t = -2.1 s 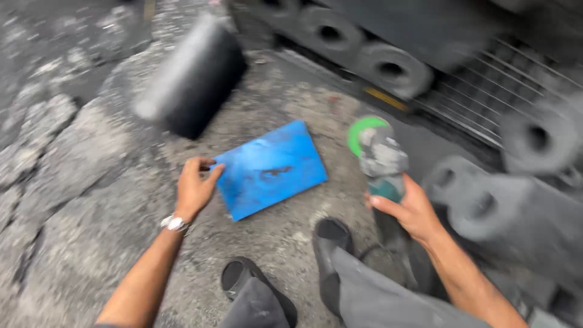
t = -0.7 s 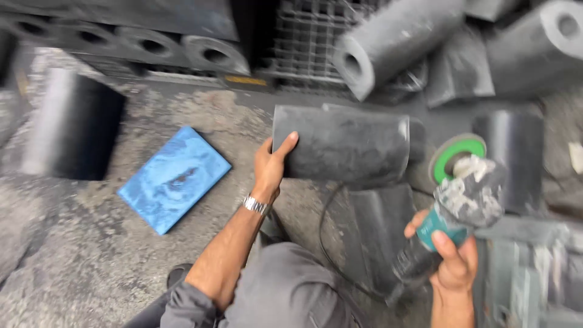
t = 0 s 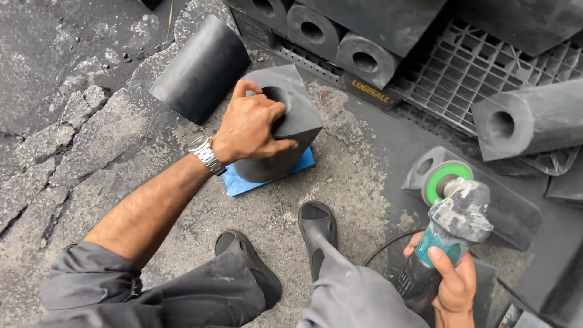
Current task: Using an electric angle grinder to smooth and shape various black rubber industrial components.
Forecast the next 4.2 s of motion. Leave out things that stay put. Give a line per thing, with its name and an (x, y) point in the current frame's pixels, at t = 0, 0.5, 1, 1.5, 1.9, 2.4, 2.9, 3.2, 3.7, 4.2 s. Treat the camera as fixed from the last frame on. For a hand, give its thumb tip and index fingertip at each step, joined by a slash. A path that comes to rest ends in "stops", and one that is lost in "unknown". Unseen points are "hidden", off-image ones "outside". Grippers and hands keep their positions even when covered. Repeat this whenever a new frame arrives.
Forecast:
angle grinder with green disc: (444, 239) (420, 219) (413, 213) (397, 207) (462, 159) (386, 124) (365, 167) (369, 163) (372, 162) (352, 161)
left hand: (295, 147)/(274, 124) (246, 163)/(255, 136) (261, 155)/(256, 122) (278, 150)/(258, 129) (275, 171)/(265, 135) (370, 157)/(397, 150) (348, 190)/(361, 172) (351, 189)/(364, 173) (354, 186)/(380, 176) (336, 192)/(361, 170)
right hand: (434, 250)/(421, 235) (406, 232)/(401, 218) (401, 229)/(394, 217) (387, 225)/(386, 209) (438, 181)/(442, 159) (376, 143)/(381, 126) (351, 183)/(355, 165) (357, 182)/(361, 165) (360, 179)/(362, 160) (338, 186)/(343, 166)

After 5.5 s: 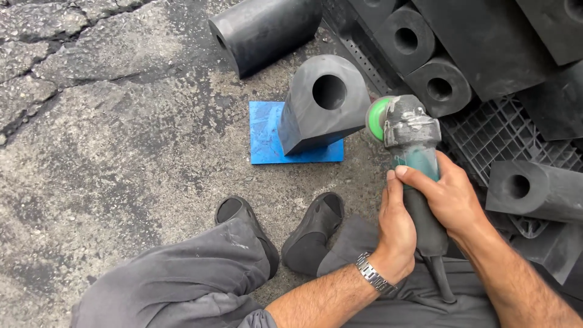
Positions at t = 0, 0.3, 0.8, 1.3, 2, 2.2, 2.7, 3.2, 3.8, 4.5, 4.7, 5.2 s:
angle grinder with green disc: (415, 160) (386, 155) (389, 152) (395, 146) (394, 156) (414, 147) (440, 152) (425, 169) (419, 160) (390, 112) (378, 103) (374, 96)
left hand: (381, 177)/(396, 166) (364, 184)/(380, 168) (362, 181)/(378, 166) (363, 171)/(383, 154) (376, 178)/(395, 162) (382, 171)/(398, 159) (407, 173)/(426, 170) (407, 193)/(428, 188) (395, 187)/(415, 177) (370, 140)/(392, 133) (359, 132)/(381, 123) (351, 128)/(371, 116)
right hand: (394, 171)/(396, 158) (374, 174)/(377, 157) (375, 171)/(379, 156) (374, 160)/(379, 149) (384, 165)/(389, 154) (394, 160)/(396, 152) (422, 164)/(421, 155) (418, 178)/(414, 167) (404, 171)/(402, 159) (378, 123)/(380, 117) (367, 116)/(370, 110) (358, 112)/(362, 108)

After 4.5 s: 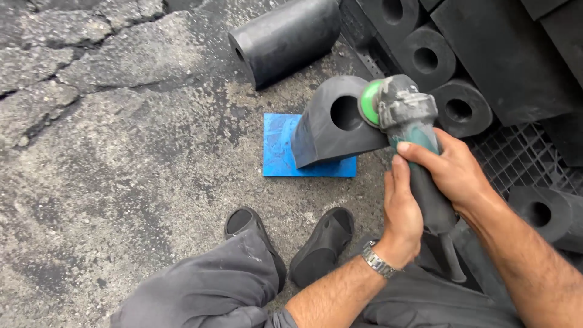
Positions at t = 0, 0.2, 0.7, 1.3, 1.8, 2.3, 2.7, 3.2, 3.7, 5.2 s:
angle grinder with green disc: (414, 138) (404, 128) (400, 121) (388, 132) (384, 131) (391, 123) (387, 125) (390, 121) (399, 121) (411, 141)
left hand: (394, 162)/(412, 157) (384, 154)/(402, 146) (376, 148)/(393, 139) (377, 157)/(397, 148) (370, 152)/(388, 141) (371, 149)/(392, 145) (372, 149)/(394, 145) (373, 147)/(394, 144) (375, 146)/(396, 141) (403, 169)/(410, 167)
right hand: (403, 147)/(403, 141) (393, 139)/(394, 133) (384, 135)/(386, 131) (381, 139)/(383, 132) (375, 137)/(376, 129) (381, 133)/(381, 132) (381, 133)/(381, 131) (384, 130)/(384, 130) (387, 131)/(387, 130) (393, 144)/(396, 129)

